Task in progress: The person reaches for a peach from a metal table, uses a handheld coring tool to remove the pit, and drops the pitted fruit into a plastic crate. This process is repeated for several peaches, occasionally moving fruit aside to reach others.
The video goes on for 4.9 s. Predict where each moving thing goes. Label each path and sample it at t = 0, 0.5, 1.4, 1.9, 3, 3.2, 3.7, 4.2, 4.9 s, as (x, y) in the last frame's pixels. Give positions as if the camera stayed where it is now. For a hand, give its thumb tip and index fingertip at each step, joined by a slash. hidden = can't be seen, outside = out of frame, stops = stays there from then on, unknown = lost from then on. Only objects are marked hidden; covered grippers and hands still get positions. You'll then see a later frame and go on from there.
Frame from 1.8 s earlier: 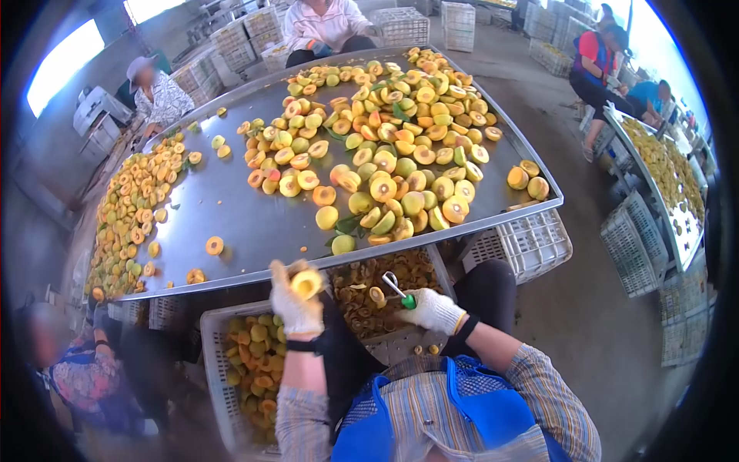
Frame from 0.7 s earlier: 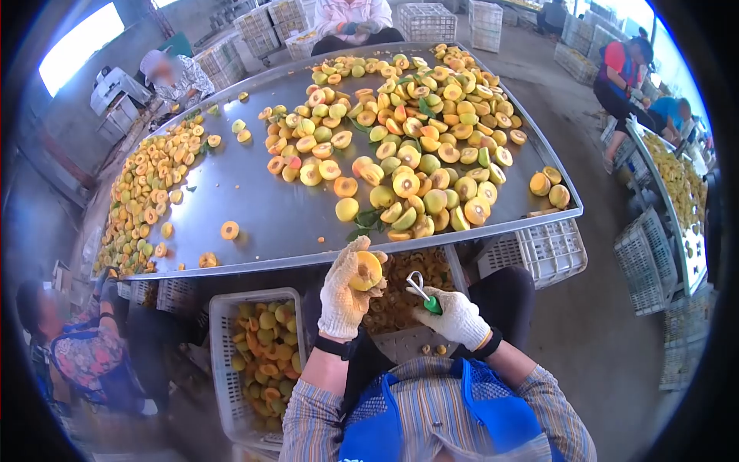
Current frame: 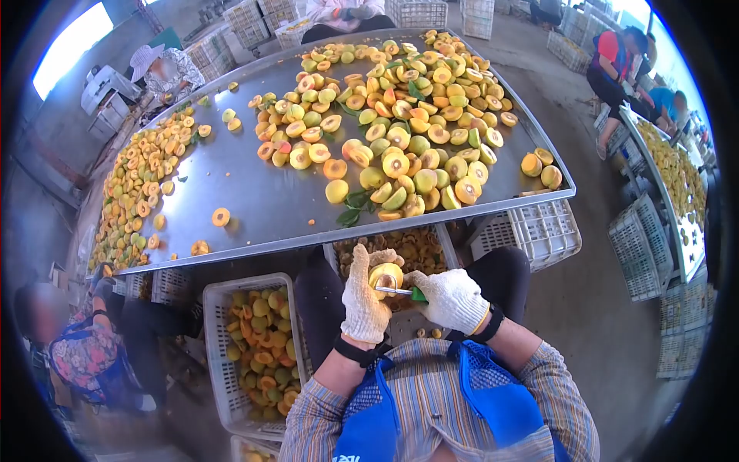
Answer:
green-handled coring tool: (410, 293) (415, 297) (404, 316) (414, 285) (422, 277) (425, 275) (427, 272) (426, 268) (444, 255)
yellow-green peach half: (386, 278) (398, 287) (386, 296) hidden hidden hidden hidden hidden hidden
sprig of green leaves: (352, 207) (352, 207) (352, 207) (352, 207) (372, 276) hidden hidden hidden hidden
left hand: (354, 251)/(388, 256) (357, 260)/(398, 266) (372, 249)/(404, 295) (267, 274)/(262, 282) (378, 259)/(385, 248) (378, 231)/(362, 209) (378, 225)/(379, 212) (392, 205)/(375, 190) (379, 222)/(380, 208)
right hand: (417, 300)/(413, 280) (417, 320)/(413, 297) (397, 341)/(390, 333) (427, 297)/(430, 293) (425, 287)/(430, 282) (426, 286)/(430, 280) (427, 283)/(432, 278) (427, 279)/(430, 275) (436, 268)/(441, 265)

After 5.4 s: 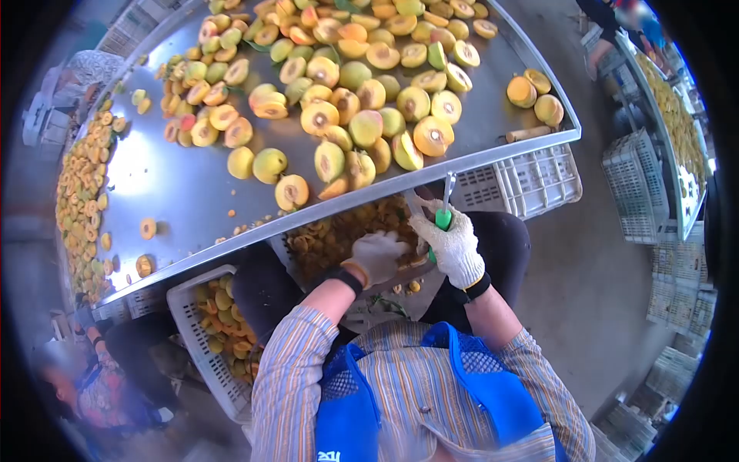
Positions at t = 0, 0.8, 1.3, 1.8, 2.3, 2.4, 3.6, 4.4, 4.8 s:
green-handled coring tool: (445, 208) (435, 213) (424, 220) (389, 253) (351, 310) (357, 305) (362, 306) (372, 253) (365, 278)
large orange-yellow peach half: (433, 136) (433, 136) (432, 144) (153, 377) (285, 306) (296, 300) (331, 319) hidden hidden
left hand: (402, 261)/(401, 252) (447, 254)/(425, 257) (426, 146)/(418, 132) (128, 357)/(148, 327) (240, 284)/(270, 266) (252, 279)/(287, 262) (301, 276)/(338, 293) (190, 306)/(176, 306) (311, 187)/(287, 182)
right hand: (415, 220)/(415, 204) (408, 226)/(408, 203) (402, 246)/(402, 222) (372, 281)/(373, 252) (344, 329)/(342, 288) (353, 321)/(347, 282) (359, 329)/(363, 309) (377, 271)/(383, 256) (372, 298)/(373, 279)

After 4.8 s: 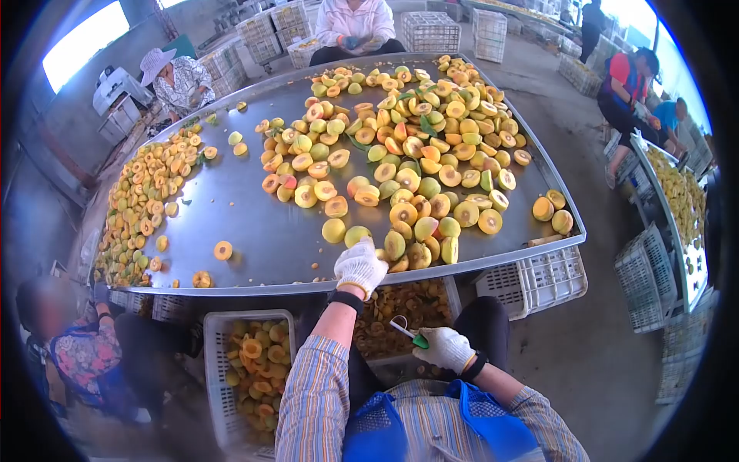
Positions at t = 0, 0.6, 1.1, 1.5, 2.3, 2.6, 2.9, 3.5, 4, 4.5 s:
green-handled coring tool: (412, 336) (412, 329) (410, 341) (414, 345) (412, 349) (415, 362) (411, 366) (397, 359) (413, 334) (441, 305)
green-skinned peach half: (358, 238) (361, 282) (385, 330) (393, 342) (396, 347) (396, 349) (398, 348) (375, 318) hidden hidden
yellow peach half with dark pit: (367, 261) (367, 261) (367, 261) (367, 261) (367, 261) (367, 261) (367, 261) (367, 261) (360, 256) (377, 288)
left hand: (387, 261)/(368, 253) (331, 269)/(353, 262) (356, 303)/(387, 308) (361, 312)/(403, 322) (368, 315)/(409, 329) (359, 311)/(408, 333) (365, 308)/(412, 336) (339, 290)/(375, 300) (361, 264)/(344, 244) (389, 303)/(383, 281)
right hand: (416, 351)/(417, 339) (405, 345)/(408, 318) (412, 353)/(405, 329) (421, 350)/(416, 341) (416, 355)/(413, 348) (402, 389)/(401, 384) (397, 402)/(390, 395) (387, 398)/(381, 391) (415, 347)/(417, 334) (426, 302)/(424, 271)

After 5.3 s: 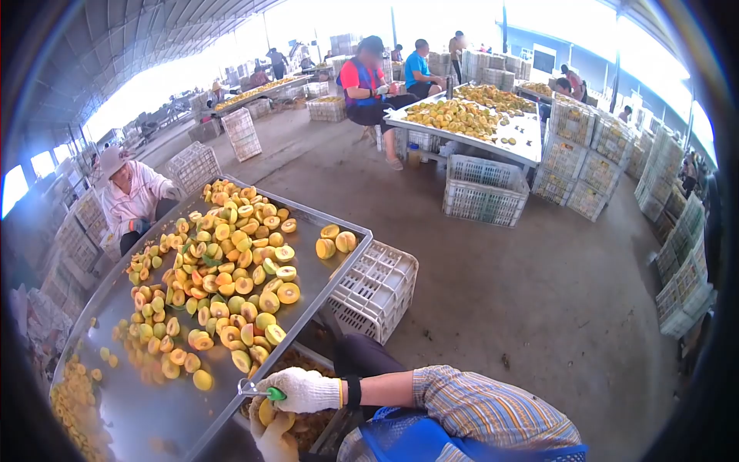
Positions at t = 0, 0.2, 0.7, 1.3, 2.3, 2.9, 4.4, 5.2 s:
green-handled coring tool: (268, 393) (271, 396) (282, 404) (298, 419) (307, 399) (310, 415) (301, 418) (292, 416)
yellow peach half with dark pit: (267, 411) (273, 411) (248, 421) (269, 423) hidden hidden hidden hidden
round yellow peach half: (203, 380) (203, 380) (203, 380) (203, 380) (203, 380) (206, 379) (271, 421) (263, 421)
left hand: (286, 416)/(273, 396) (283, 410)/(260, 393) (217, 426)/(229, 408) (234, 425)/(251, 409) outside (212, 379)/(201, 374) (231, 419)/(255, 410) (222, 425)/(244, 414)
right hand: (277, 403)/(260, 393) (276, 399)/(258, 390) (285, 413)/(268, 398) (305, 428)/(296, 421) (314, 406)/(318, 397) (314, 421)/(314, 412) (307, 421)/(301, 418) (296, 421)/(293, 415)

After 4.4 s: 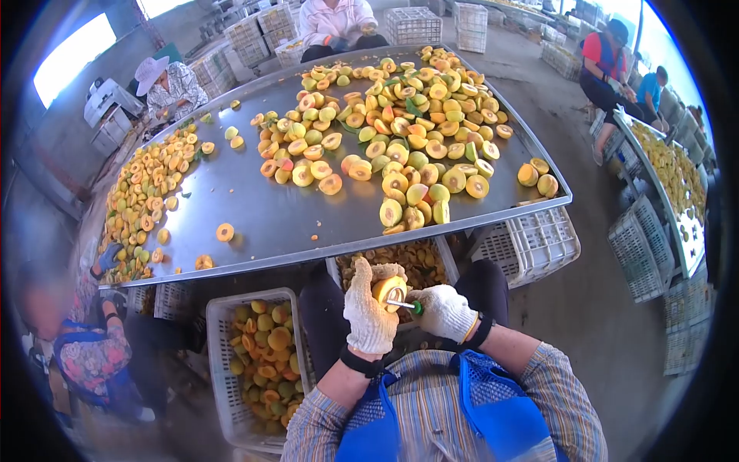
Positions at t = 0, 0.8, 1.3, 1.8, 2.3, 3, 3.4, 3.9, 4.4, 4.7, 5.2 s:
green-handled coring tool: (410, 306) (408, 301) (407, 307) (405, 319) (414, 314) (399, 322) (378, 298) (391, 306) (416, 292) stops
round yellow peach half: (390, 292) (378, 292) (389, 296) (389, 296) (389, 304) (355, 302) (327, 285) (368, 267) hidden hidden hidden
small orange peach half: (393, 230) (393, 230) (393, 230) (393, 230) (393, 230) (393, 230) (393, 230) (393, 230) (393, 230) (387, 226) (378, 218)
left hand: (354, 265)/(387, 272) (341, 265)/(377, 269) (359, 262)/(388, 273) (359, 248)/(391, 277) (411, 269)/(416, 288) (323, 262)/(358, 272) (300, 261)/(332, 271) (336, 241)/(369, 252) (275, 279)/(259, 275) (407, 220)/(380, 234) (379, 213)/(377, 206)
right hand: (413, 314)/(409, 307) (408, 308)/(408, 300) (406, 313)/(403, 305) (394, 346)/(391, 343) (406, 331)/(404, 324) (391, 356)/(384, 351) (369, 311)/(370, 295) (381, 318)/(386, 315) (421, 297)/(418, 283) stops

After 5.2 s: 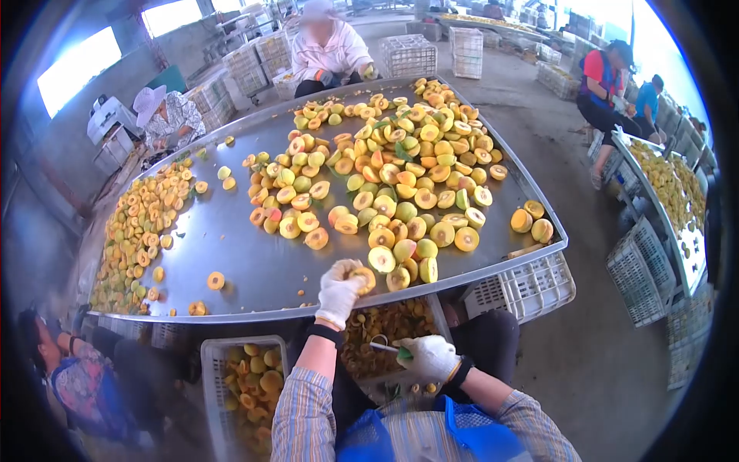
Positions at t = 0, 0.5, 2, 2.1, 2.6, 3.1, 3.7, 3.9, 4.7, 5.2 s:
green-handled coring tool: (397, 350) (383, 354) (398, 356) (393, 360) (393, 369) (417, 325) (425, 344) (433, 329) (401, 353) (421, 351)
small orange peach half: (361, 280) (349, 330) hidden hidden hidden hidden hidden hidden hidden hidden
pale yellow peach half: (382, 259) (382, 259) (382, 259) (382, 259) (338, 271) (334, 280) stops
golden peach half: (398, 278) (398, 278) (398, 278) (398, 278) (377, 281) (393, 336) (398, 347) (405, 339) (390, 366) (370, 343)
left hand: (362, 273)/(360, 265) (326, 309)/(348, 310) (268, 358)/(253, 358) (288, 334)/(275, 325) (372, 279)/(381, 269) (388, 349)/(391, 321) (388, 360)/(389, 356) (413, 374)/(412, 375) (375, 348)/(391, 345) (342, 331)/(369, 321)
right hand: (400, 357)/(399, 343) (379, 365)/(377, 339) (403, 363)/(398, 350) (400, 369)/(394, 357) (398, 374)/(393, 361) (397, 345)/(392, 326) (396, 363)/(393, 345) (407, 347)/(401, 330) (398, 367)/(396, 342) (410, 365)/(413, 347)

